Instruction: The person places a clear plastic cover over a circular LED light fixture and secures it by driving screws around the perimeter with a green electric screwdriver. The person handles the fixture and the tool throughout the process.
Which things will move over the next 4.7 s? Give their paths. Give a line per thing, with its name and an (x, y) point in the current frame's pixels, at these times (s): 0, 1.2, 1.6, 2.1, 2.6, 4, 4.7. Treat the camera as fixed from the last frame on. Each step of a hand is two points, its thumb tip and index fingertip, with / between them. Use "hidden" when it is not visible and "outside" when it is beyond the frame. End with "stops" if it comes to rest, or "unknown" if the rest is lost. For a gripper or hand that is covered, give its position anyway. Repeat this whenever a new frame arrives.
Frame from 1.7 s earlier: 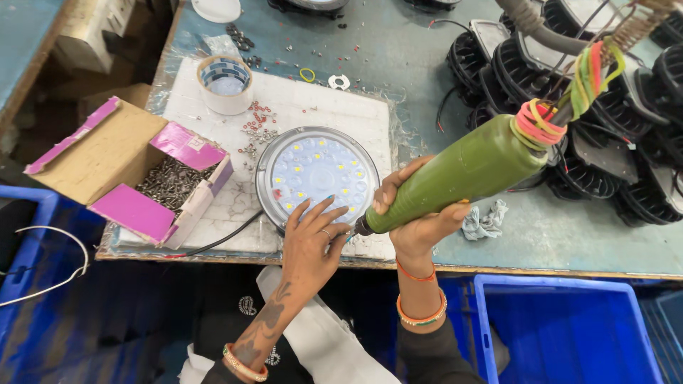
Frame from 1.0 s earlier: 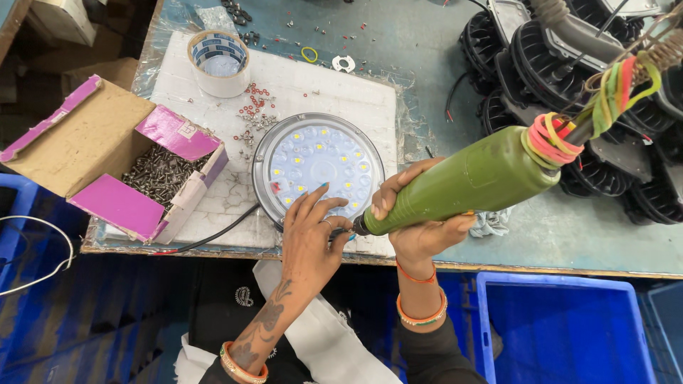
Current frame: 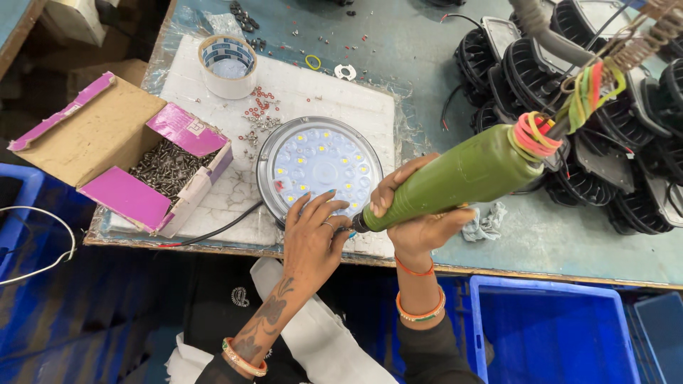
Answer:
green electric screwdriver: (455, 177) (455, 185) (455, 180) (456, 202) (430, 171) (502, 128) (467, 139)
round LED light fixture with clear cover: (320, 175) (322, 177) (323, 178) (323, 179) (321, 181) (320, 194) (315, 189)
left hand: (345, 233)/(347, 226) (339, 238)/(346, 196) (343, 230)/(346, 196) (342, 229)/(343, 197) (346, 234)/(344, 197) (355, 263)/(357, 204) (358, 203)/(366, 170)
right hand: (480, 221)/(404, 183) (468, 216)/(403, 186) (472, 207)/(401, 186) (473, 232)/(404, 198) (444, 203)/(389, 178) (519, 158)/(455, 131) (479, 167)/(427, 142)

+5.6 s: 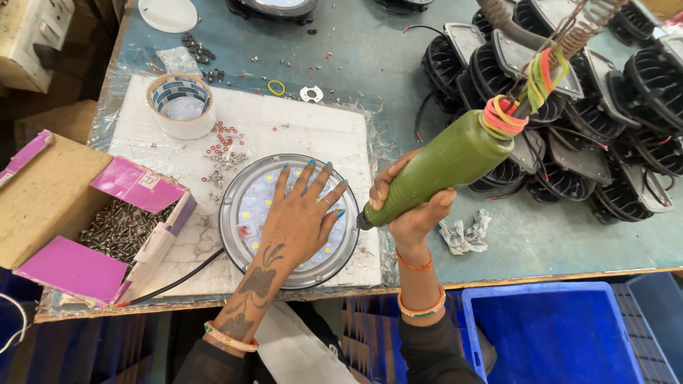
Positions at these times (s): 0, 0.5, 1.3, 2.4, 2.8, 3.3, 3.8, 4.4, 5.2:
green electric screwdriver: (440, 166) (443, 166) (465, 166) (458, 168) (455, 162) (443, 159) (449, 157) (431, 155) (424, 166)
left hand: (338, 213)/(344, 183) (339, 213)/(345, 184) (338, 210)/(346, 179) (339, 212)/(345, 183) (340, 212)/(346, 183) (339, 212)/(347, 182) (339, 214)/(346, 184) (347, 238)/(354, 221) (350, 238)/(353, 228)
right hand: (460, 200)/(400, 173) (464, 200)/(400, 173) (476, 206)/(408, 176) (468, 206)/(407, 176) (463, 201)/(403, 173) (453, 194)/(397, 171) (461, 195)/(400, 168) (436, 192)/(388, 168) (436, 197)/(387, 175)

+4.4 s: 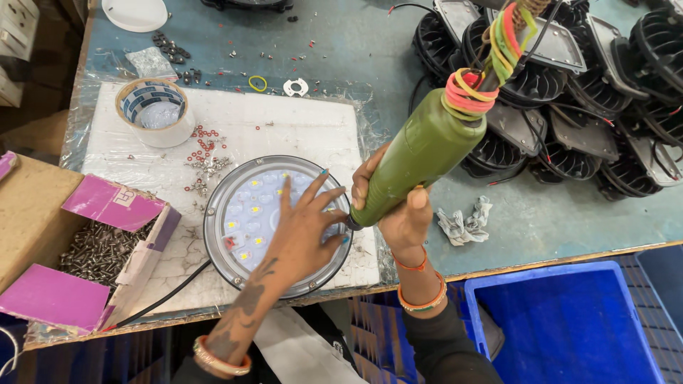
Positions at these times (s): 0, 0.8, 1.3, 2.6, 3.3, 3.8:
green electric screwdriver: (418, 155) (413, 166) (446, 156) (433, 165) stops
right hand: (424, 197)/(375, 169) (425, 202)/(375, 176) (462, 202)/(392, 168) (454, 205)/(387, 175) (439, 200)/(385, 174) (440, 202)/(386, 175)

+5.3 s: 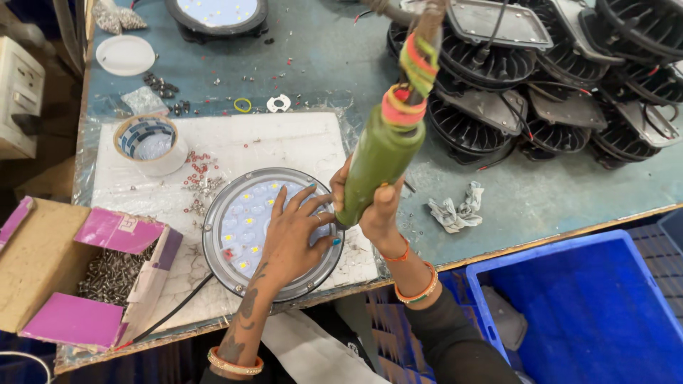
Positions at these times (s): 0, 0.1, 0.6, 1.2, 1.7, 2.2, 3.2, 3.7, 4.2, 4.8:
green electric screwdriver: (378, 165) (377, 164) (416, 131) (417, 135) (414, 119) (391, 69) hidden hidden (329, 73) hidden
round LED light fixture with clear cover: (273, 235) (274, 235) (276, 228) (279, 215) (276, 218) (269, 224) (285, 225) (277, 227) (280, 224) (281, 233)
left hand: (332, 242)/(335, 223) (332, 241)/(336, 223) (329, 222)/(334, 217) (329, 222)/(339, 214) (326, 217)/(332, 207) (219, 247)/(217, 237) (243, 221)/(244, 204) (289, 275)/(291, 271) stops
right hand: (389, 193)/(348, 172) (389, 193)/(348, 172) (431, 166)/(368, 150) (426, 163)/(367, 151) (417, 153)/(359, 142) (365, 143)/(349, 124) (344, 268)/(348, 238) (323, 283)/(316, 266) (325, 282)/(315, 270) (319, 208)/(320, 184)

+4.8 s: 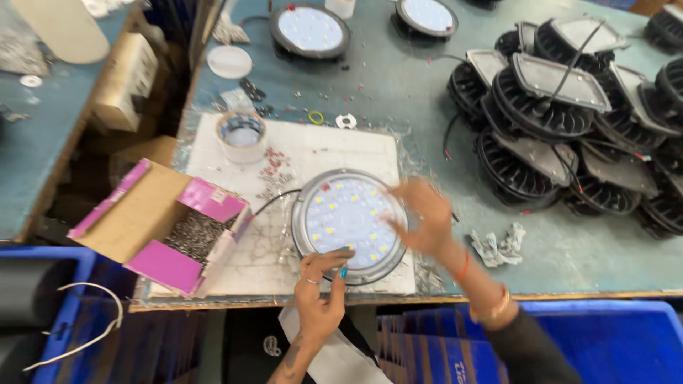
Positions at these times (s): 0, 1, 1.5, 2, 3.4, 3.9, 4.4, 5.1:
green electric screwdriver: hidden (481, 103) (478, 156) (454, 185) (434, 209) (435, 212) (440, 213) (429, 211)
left hand: (340, 271)/(343, 261) (355, 264)/(353, 251) (366, 281)/(364, 265) (369, 288)/(368, 275) (357, 283)/(356, 271) stops
right hand: (379, 212)/(386, 191) (543, 114)/(439, 124) (514, 206)/(423, 190) (475, 228)/(414, 198) (435, 243)/(395, 210) (433, 246)/(396, 212) (437, 247)/(396, 214) (434, 245)/(392, 217)

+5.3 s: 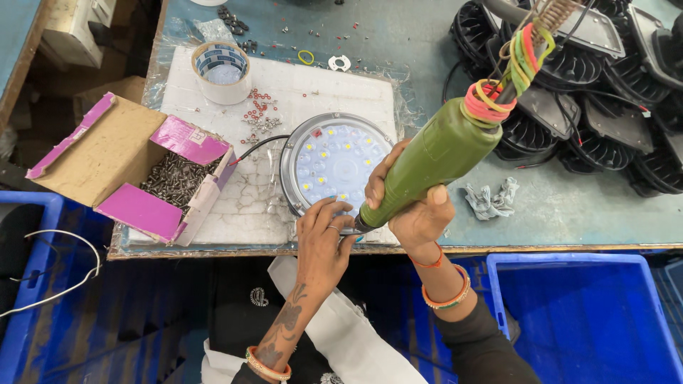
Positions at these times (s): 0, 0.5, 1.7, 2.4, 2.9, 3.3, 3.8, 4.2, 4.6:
green electric screwdriver: (432, 159) (441, 163) (483, 115) (481, 119) (486, 121) (486, 117) (465, 118) (438, 118) (430, 116)
round LED light fixture with clear cover: (340, 172) (340, 173) (345, 157) (350, 153) (341, 156) (341, 156) (341, 156) (342, 156) (342, 150)
left hand: (355, 238)/(352, 224) (355, 238)/(354, 225) (333, 192)/(338, 185) (335, 225)/(335, 220) (335, 228)/(341, 223) (340, 240)/(346, 234) (346, 225)/(346, 215) (347, 222)/(346, 206) (348, 223)/(345, 203)
right hand: (444, 189)/(396, 162) (447, 190)/(405, 160) (495, 152)/(433, 139) (487, 152)/(425, 139) (509, 169)/(418, 144) (523, 168)/(418, 151) (486, 165)/(410, 138) (449, 152)/(394, 129) (436, 151)/(391, 127)

